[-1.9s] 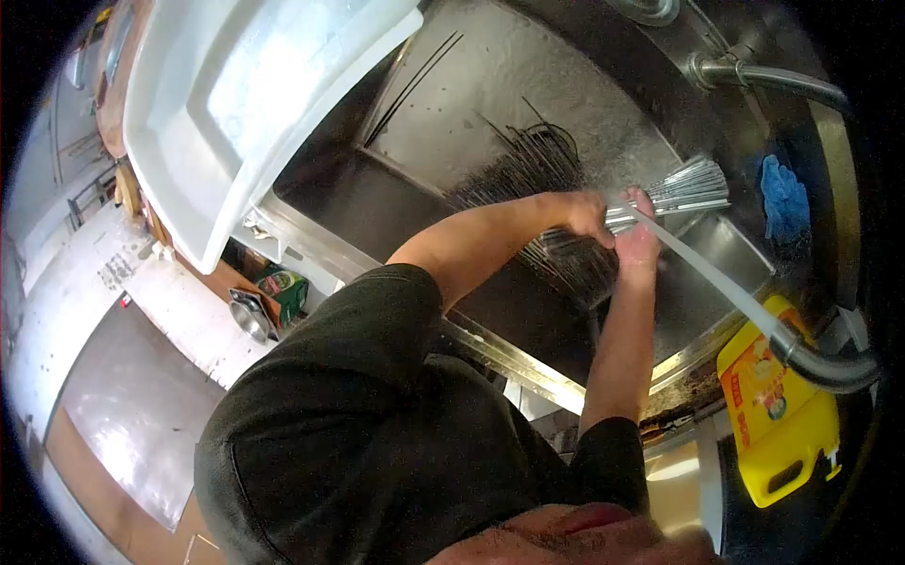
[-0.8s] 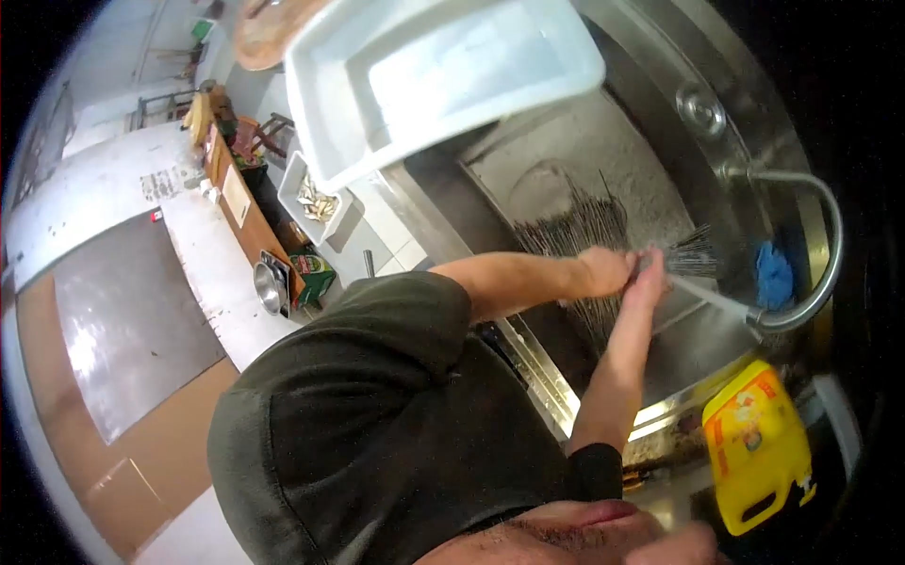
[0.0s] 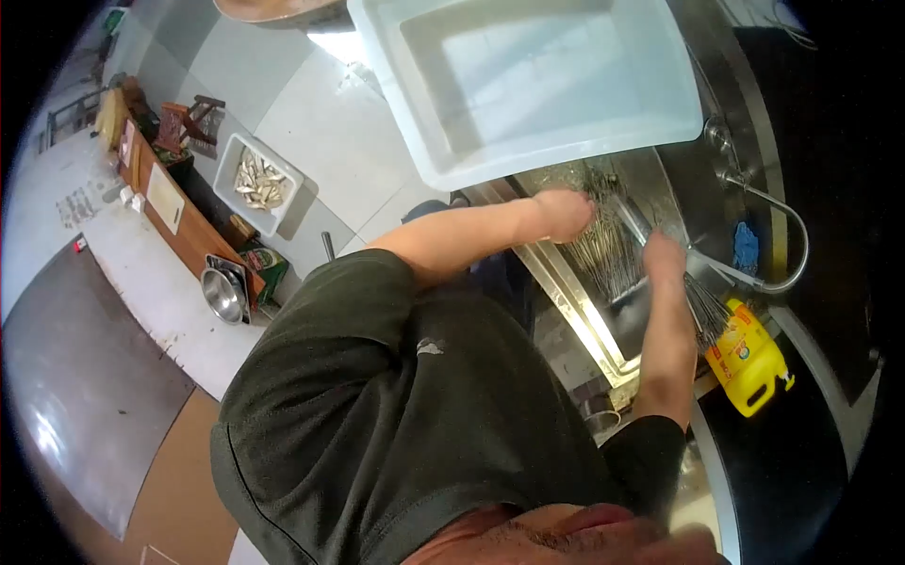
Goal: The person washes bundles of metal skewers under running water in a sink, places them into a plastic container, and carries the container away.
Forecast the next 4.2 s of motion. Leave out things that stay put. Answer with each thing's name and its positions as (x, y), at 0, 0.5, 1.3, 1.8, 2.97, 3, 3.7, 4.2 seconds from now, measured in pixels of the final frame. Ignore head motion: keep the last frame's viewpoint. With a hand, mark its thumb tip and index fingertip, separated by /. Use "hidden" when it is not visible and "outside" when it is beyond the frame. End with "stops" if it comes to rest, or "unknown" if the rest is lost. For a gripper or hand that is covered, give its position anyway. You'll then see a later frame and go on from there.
bundle of metal skewers: (672, 266) (695, 284) (488, 16) (515, 34) stops
bundle of metal skewers: hidden hidden hidden hidden (620, 223) (623, 224) (655, 248) (642, 258)
left hand: (582, 230)/(580, 211) (602, 192)/(600, 200) (543, 121)/(578, 135) (551, 120)/(575, 142) (610, 251)/(599, 243) (604, 253)/(594, 244) (641, 251)/(625, 244) (658, 235)/(653, 253)
right hand: (656, 242)/(660, 238) (690, 292)/(705, 272) (477, 10)/outside (657, 212)/(666, 198) (622, 249)/(627, 237) (625, 248)/(630, 237) (650, 260)/(648, 254) (647, 247)/(635, 242)

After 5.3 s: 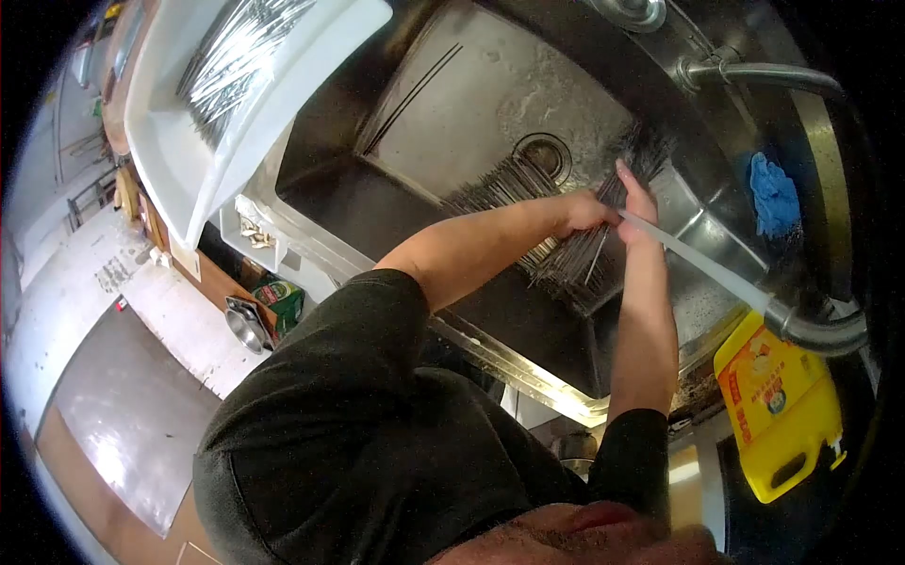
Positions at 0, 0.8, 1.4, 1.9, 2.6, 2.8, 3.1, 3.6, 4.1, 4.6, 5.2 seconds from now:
bundle of metal skewers: (605, 215) (610, 219) (611, 217) (607, 212) (590, 196) (595, 196) (596, 207) (589, 203) (602, 213) (607, 210) (598, 211)
left hand: (621, 222)/(605, 220) (609, 258)/(593, 245) (605, 265)/(584, 238) (610, 246)/(595, 241) (592, 229)/(590, 226) (591, 235)/(587, 224) (580, 242)/(591, 236) (582, 226)/(582, 221) (616, 226)/(607, 230) (603, 236)/(589, 208) (598, 212)/(590, 207)
right hand: (620, 163)/(612, 167) (608, 177)/(630, 179) (621, 178)/(620, 177) (622, 179)/(617, 183) (629, 177)/(623, 177) (632, 182)/(624, 182) (620, 166)/(621, 183) (630, 182)/(623, 180) (637, 187)/(624, 180) (616, 169)/(610, 177) (635, 183)/(623, 181)

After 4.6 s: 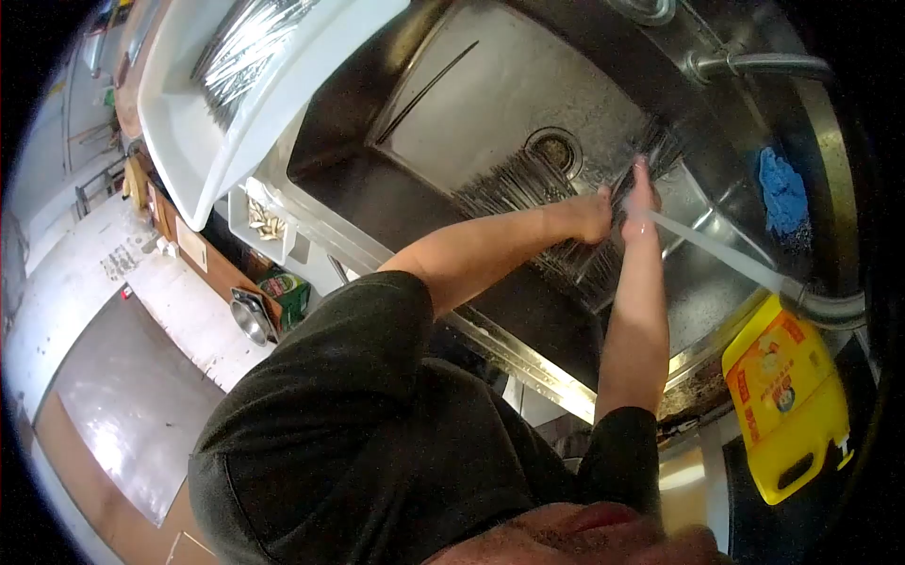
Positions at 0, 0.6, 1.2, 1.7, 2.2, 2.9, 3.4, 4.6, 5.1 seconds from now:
bundle of metal skewers: (618, 205) (609, 205) (619, 212) (614, 209) (631, 202) (565, 203) (610, 201) stops
left hand: (613, 230)/(600, 203) (609, 204)/(601, 201) (626, 218)/(618, 212) (615, 218)/(604, 190) (632, 218)/(632, 215) (592, 217)/(578, 185) (618, 220)/(613, 236) (611, 219)/(592, 216) (611, 214)/(598, 213)
right hand: (627, 164)/(621, 172) (646, 178)/(634, 177) (641, 160)/(639, 174) (636, 166)/(626, 172) (636, 190)/(627, 191) (582, 211)/(586, 203) (624, 190)/(614, 165) (634, 170)/(631, 183) (636, 184)/(635, 191)

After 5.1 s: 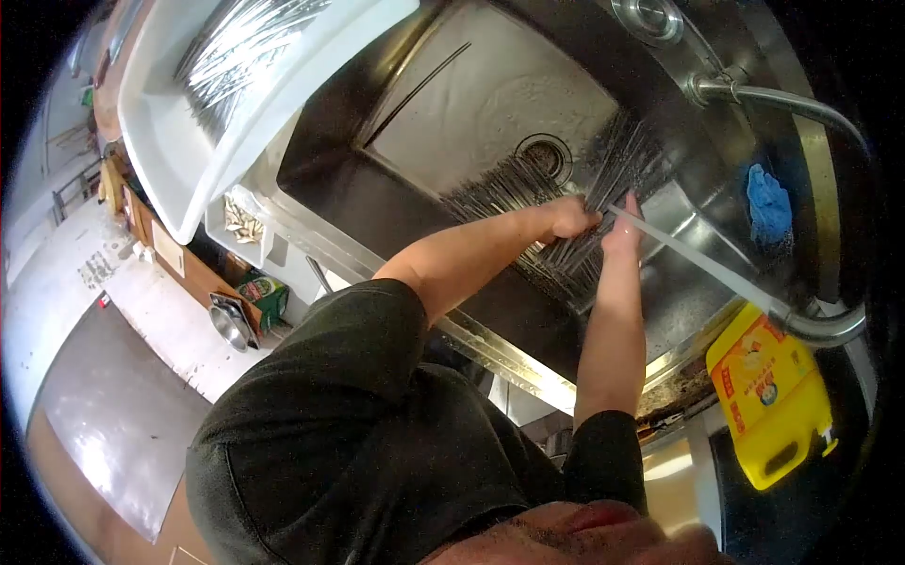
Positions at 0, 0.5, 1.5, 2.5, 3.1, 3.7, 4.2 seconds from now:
bundle of metal skewers: (600, 201) (601, 213) (604, 210) (609, 210) (599, 199) (597, 208) (607, 218)
left hand: (601, 221)/(587, 219) (603, 242)/(594, 228) (616, 222)/(592, 202) (620, 238)/(599, 208) (612, 222)/(602, 215) (599, 224)/(588, 216) (618, 220)/(597, 213)
right hand: (624, 191)/(621, 196) (615, 178)/(612, 186) (629, 187)/(616, 180) (614, 179)/(622, 193) (629, 181)/(620, 180) (616, 164)/(618, 179) (631, 184)/(625, 190)

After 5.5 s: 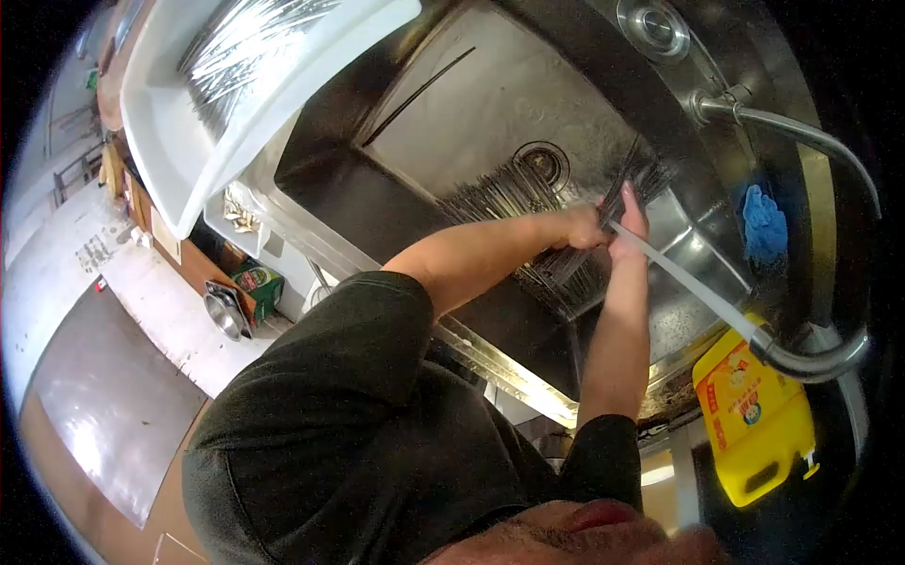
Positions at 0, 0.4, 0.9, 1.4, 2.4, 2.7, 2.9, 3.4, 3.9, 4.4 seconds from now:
bundle of metal skewers: (604, 223) (609, 224) (616, 231) (613, 228) (615, 241) (618, 249) (587, 195) (591, 224) (610, 228) (607, 231)
left hand: (612, 247)/(596, 235) (625, 246)/(605, 229) (620, 248)/(606, 234) (610, 246)/(598, 234) (617, 284)/(600, 237) (600, 275)/(619, 247) (596, 252)/(617, 225) (597, 249)/(594, 260) (605, 266)/(592, 267) (593, 267)/(580, 233)
right hand: (625, 187)/(618, 187) (634, 177)/(621, 177) (637, 190)/(629, 192) (617, 180)/(612, 188) (618, 206)/(612, 210) (624, 224)/(615, 221) (587, 227)/(588, 222) (591, 221)/(588, 213) (634, 207)/(641, 213) (619, 194)/(615, 202)

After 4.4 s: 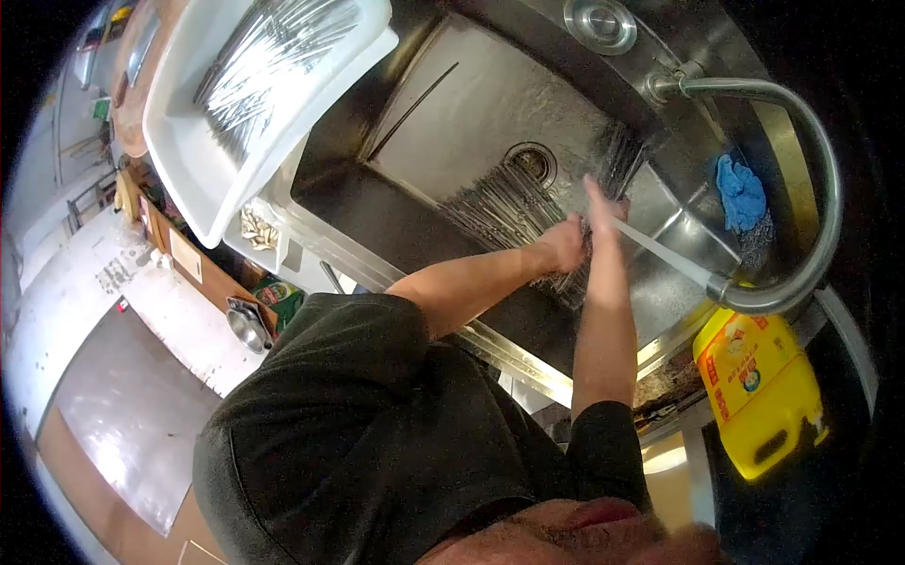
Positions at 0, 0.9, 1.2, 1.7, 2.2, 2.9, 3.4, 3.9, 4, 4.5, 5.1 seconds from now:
bundle of metal skewers: (595, 219) (595, 232) (589, 232) (443, 216) (231, 123) (250, 135) hidden hidden hidden hidden hidden
bundle of metal skewers: hidden hidden hidden hidden hidden hidden (544, 208) (551, 207) (568, 212) (592, 228) (586, 216)
left hand: (583, 253)/(569, 223) (587, 272)/(566, 236) (530, 271)/(519, 244) (338, 219)/(344, 199) (227, 197)/(250, 180) (270, 185)/(305, 182) (449, 197)/(453, 202) (494, 255)/(511, 236) (513, 240)/(535, 222) (587, 243)/(585, 235) (596, 229)/(579, 216)
right hand: (601, 182)/(600, 191) (587, 203)/(586, 207) (571, 226)/(574, 228) (390, 265)/(414, 206) (235, 125)/(217, 116) (508, 250)/(546, 198) (546, 223)/(562, 200) (557, 234)/(564, 215) (564, 232)/(571, 214) (590, 221)/(582, 222) (597, 185)/(592, 183)

